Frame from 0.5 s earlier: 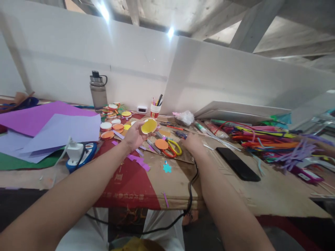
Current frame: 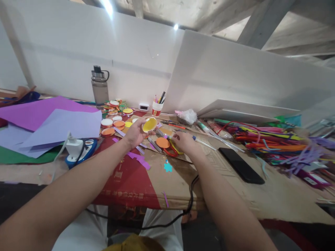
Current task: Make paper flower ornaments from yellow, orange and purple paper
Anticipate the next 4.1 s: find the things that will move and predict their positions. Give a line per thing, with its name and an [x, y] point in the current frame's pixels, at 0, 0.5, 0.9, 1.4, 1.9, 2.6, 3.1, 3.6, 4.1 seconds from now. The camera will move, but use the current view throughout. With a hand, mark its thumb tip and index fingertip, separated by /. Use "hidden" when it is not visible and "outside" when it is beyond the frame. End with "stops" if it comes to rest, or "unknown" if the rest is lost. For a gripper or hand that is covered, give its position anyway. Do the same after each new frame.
round yellow paper ornament: [150, 125] [151, 126] [151, 126] [152, 127] [157, 131] [143, 121] [140, 115] [144, 119] [144, 119]
scissors with red and yellow handles: [170, 144] [171, 138] [171, 132] [170, 128] [171, 129] [176, 128] [164, 136] stops
left hand: [148, 121]/[155, 115] [149, 124]/[158, 116] [149, 124]/[158, 117] [150, 124]/[158, 119] [155, 128]/[164, 123] [144, 119]/[147, 114] [139, 115]/[145, 106] [144, 118]/[150, 110] [144, 120]/[151, 111]

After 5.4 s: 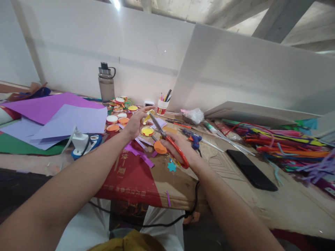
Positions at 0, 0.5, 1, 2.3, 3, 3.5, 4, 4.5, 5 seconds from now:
scissors with red and yellow handles: [166, 137] [166, 136] [164, 137] [165, 137] [165, 137] [165, 137] [165, 137] [166, 136] [172, 129]
left hand: [149, 116]/[156, 107] [149, 116]/[156, 109] [149, 115]/[155, 109] [148, 117]/[155, 111] [149, 117]/[155, 111] [149, 118]/[155, 111] [148, 117]/[155, 111] [149, 113]/[152, 111] [148, 109]/[153, 113]
right hand: [160, 140]/[167, 146] [160, 140]/[165, 145] [161, 143]/[165, 146] [162, 142]/[165, 146] [163, 143]/[166, 147] [164, 144]/[167, 148] [164, 143]/[165, 147] [166, 143]/[161, 136] [175, 135]/[172, 125]

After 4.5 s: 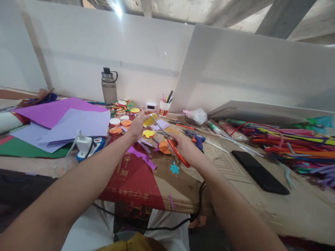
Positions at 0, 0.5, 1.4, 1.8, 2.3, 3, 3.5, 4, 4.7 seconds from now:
scissors with red and yellow handles: [167, 137] [174, 130] [174, 134] stops
right hand: [168, 145]/[163, 138] [177, 136]/[173, 126] [178, 137]/[172, 128] stops

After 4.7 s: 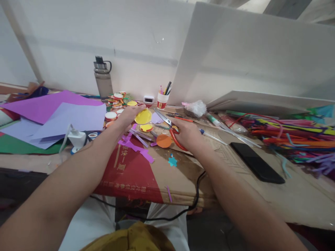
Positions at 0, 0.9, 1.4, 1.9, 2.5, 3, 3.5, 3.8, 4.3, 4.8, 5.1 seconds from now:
round yellow paper ornament: [143, 116] [155, 122] [161, 131] [154, 122] [150, 119] [150, 119] [151, 117] [149, 116] [154, 116] stops
scissors with red and yellow handles: [171, 126] [174, 134] [175, 138] stops
blue hot glue gun: [201, 131] [201, 131] [201, 131] [201, 131] [201, 131] [201, 131] [195, 128] [198, 114] [177, 114] [176, 115] [173, 116]
left hand: [145, 106]/[147, 109] [158, 115]/[159, 117] [165, 123]/[166, 127] [156, 112]/[157, 118] [151, 116]/[150, 115] [150, 117]/[151, 114] [151, 120]/[152, 113] [147, 113]/[148, 111] [150, 112]/[153, 112] stops
right hand: [173, 129]/[169, 121] [175, 133]/[176, 134] [168, 125]/[164, 125] [175, 121]/[174, 124] [184, 125]/[185, 127] [184, 125]/[184, 124] [192, 132]/[194, 132] [193, 124]/[194, 122] [174, 126]/[172, 118] [173, 126]/[171, 117] [171, 126]/[169, 116]

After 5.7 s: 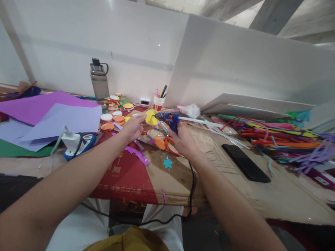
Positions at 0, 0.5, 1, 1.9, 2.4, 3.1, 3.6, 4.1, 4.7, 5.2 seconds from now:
left hand: [147, 114]/[150, 116] [148, 115]/[151, 116] [148, 115]/[153, 115] [148, 114]/[150, 112] [147, 112]/[148, 111] [148, 113]/[149, 112] [148, 112]/[148, 111] [148, 113]/[149, 111] [146, 110]/[146, 109] [151, 114]/[152, 113]

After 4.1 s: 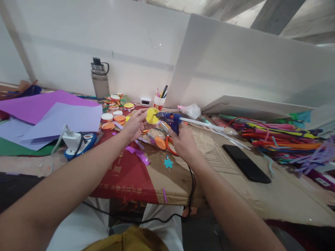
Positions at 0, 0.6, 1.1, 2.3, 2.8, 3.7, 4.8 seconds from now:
orange paper circle: [161, 143] [161, 143] [161, 143] [161, 143] [162, 144] [162, 124] [162, 124]
round yellow paper ornament: [152, 116] [151, 114] [154, 119] [146, 112] [150, 115] [160, 126] [161, 126]
blue hot glue gun: [171, 119] [169, 121] [168, 119] [191, 131] [197, 135] stops
left hand: [149, 112]/[150, 111] [147, 110]/[147, 109] [152, 114]/[153, 113] [140, 109]/[144, 108] [144, 111]/[147, 111] [157, 120]/[162, 117] [162, 124]/[164, 120]
right hand: [169, 129]/[168, 122] [167, 131]/[166, 123] [166, 129]/[165, 120] [189, 127]/[193, 126] [163, 138]/[157, 139] [169, 122]/[169, 122] [168, 122]/[171, 123]

